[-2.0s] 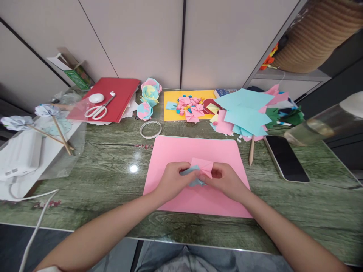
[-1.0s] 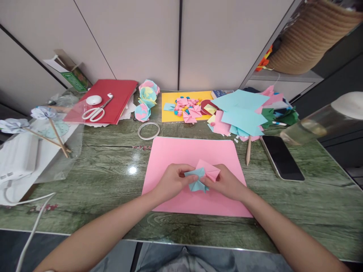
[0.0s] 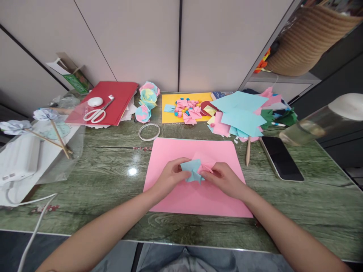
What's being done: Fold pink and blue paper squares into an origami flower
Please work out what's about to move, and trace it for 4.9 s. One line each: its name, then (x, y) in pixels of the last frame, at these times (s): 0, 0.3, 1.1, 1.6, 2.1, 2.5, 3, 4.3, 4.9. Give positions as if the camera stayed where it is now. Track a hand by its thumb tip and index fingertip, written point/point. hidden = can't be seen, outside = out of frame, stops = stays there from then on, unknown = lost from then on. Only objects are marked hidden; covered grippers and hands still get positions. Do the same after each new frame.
folded pink paper unit: (204, 162) (204, 163) (202, 161) (199, 161) (199, 161) (199, 161) (200, 162) (199, 167) (196, 159)
left hand: (194, 174)/(197, 168) (200, 176)/(197, 171) (197, 173)/(194, 170) (195, 171)/(191, 169) (197, 172)/(193, 168) (197, 174)/(194, 167) (197, 175)/(194, 168) (186, 158)/(186, 156) (156, 139)/(156, 138)
right hand: (202, 172)/(205, 180) (205, 170)/(208, 181) (203, 173)/(204, 180) (202, 173)/(206, 179) (202, 173)/(206, 180) (203, 169)/(202, 176) (203, 171)/(204, 177) (201, 177)/(203, 184) (217, 161)/(215, 144)

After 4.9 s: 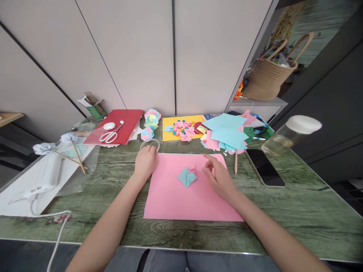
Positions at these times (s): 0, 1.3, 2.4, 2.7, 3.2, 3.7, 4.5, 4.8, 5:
folded blue paper unit: (187, 178) (187, 178) (187, 178) (187, 177) (186, 185) (187, 185) (187, 186) (190, 189) (188, 189)
folded pink paper unit: (191, 169) (191, 169) (191, 169) (193, 170) (190, 173) (191, 174) (190, 177) (193, 181) (193, 179)
thin white tape roll: (150, 146) (182, 168) (158, 150) (158, 153) stops
left hand: (158, 154)/(158, 153) (186, 183)/(192, 171) (165, 162)/(171, 152) (190, 179)/(185, 159) (192, 179)/(187, 181) (192, 180)/(189, 179) (193, 183)/(191, 170) (192, 184)/(197, 181) (192, 184)/(195, 185)
right hand: (205, 168)/(204, 156) (201, 177)/(195, 169) (197, 173)/(195, 160) (201, 172)/(201, 157) (199, 178)/(205, 158) (197, 178)/(202, 156) stops

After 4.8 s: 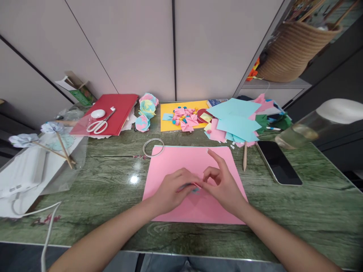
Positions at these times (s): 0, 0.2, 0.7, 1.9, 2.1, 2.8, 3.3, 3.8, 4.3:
folded blue paper unit: (192, 188) (190, 187) (189, 188) (188, 187) (188, 187) (187, 189) (182, 181) stops
folded pink paper unit: (196, 183) (196, 181) (194, 176) (192, 175) (192, 175) (193, 176) (190, 174) (191, 182) (189, 177)
left hand: (195, 187)/(201, 182) (195, 186)/(198, 187) (190, 184)/(193, 184) (191, 183)/(193, 183) (192, 183)/(193, 183) (192, 183)/(192, 183) (188, 181)/(186, 180) (190, 188)/(189, 186) (189, 181)/(186, 180)
right hand: (201, 181)/(207, 152) (201, 182)/(208, 152) (205, 178)/(205, 158) (211, 183)/(196, 180) (212, 183)/(196, 181) (211, 183)/(196, 181) (207, 184)/(191, 180) (207, 181)/(194, 183) (203, 179)/(199, 174)

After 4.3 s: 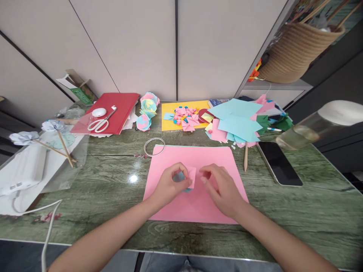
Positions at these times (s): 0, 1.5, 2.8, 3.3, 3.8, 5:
folded blue paper unit: (183, 182) (188, 182) (190, 186) (187, 183) stops
left hand: (190, 180)/(188, 180) (197, 186)/(193, 169) (195, 181)/(197, 179) (194, 182)/(193, 182) (193, 181)/(190, 180) (190, 185)/(192, 186)
right hand: (204, 179)/(200, 174) (200, 177)/(205, 185) (201, 176)/(206, 186) (200, 178)/(204, 184) (202, 179)/(201, 179) (202, 183)/(200, 185)

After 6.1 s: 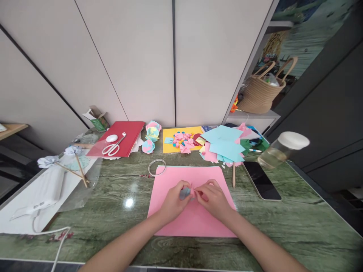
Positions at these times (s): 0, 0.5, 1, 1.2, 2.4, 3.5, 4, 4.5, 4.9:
folded blue paper unit: (185, 192) (183, 197) (184, 197) (185, 199) (175, 190) (187, 193) (186, 195) (187, 196) (188, 197)
folded pink paper unit: (192, 190) (187, 188) (191, 192) (189, 188) (176, 178) (187, 183) stops
folded blue paper unit: (169, 140) (169, 140) (169, 140) (169, 140) (167, 137) (194, 179) (195, 180) stops
left hand: (191, 195)/(192, 191) (186, 190)/(189, 185) (190, 195)/(191, 185) (190, 193)/(189, 181) (176, 183)/(176, 180) (185, 188)/(186, 188) (186, 188)/(186, 186) (187, 189)/(188, 188) (188, 190)/(189, 189)
right hand: (200, 191)/(198, 194) (216, 171)/(213, 167) (196, 187)/(197, 194) (197, 186)/(198, 193) (171, 140)/(170, 139) (202, 185)/(194, 183) (202, 185)/(197, 186) (203, 187)/(196, 186) (203, 189)/(196, 187)

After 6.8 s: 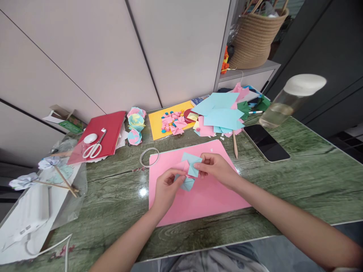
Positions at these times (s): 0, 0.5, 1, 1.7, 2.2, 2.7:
left hand: (184, 177)/(185, 175) (184, 176)/(185, 176) (187, 177)/(186, 173) (185, 177)/(186, 168) (185, 176)/(182, 162) (184, 175)/(183, 163)

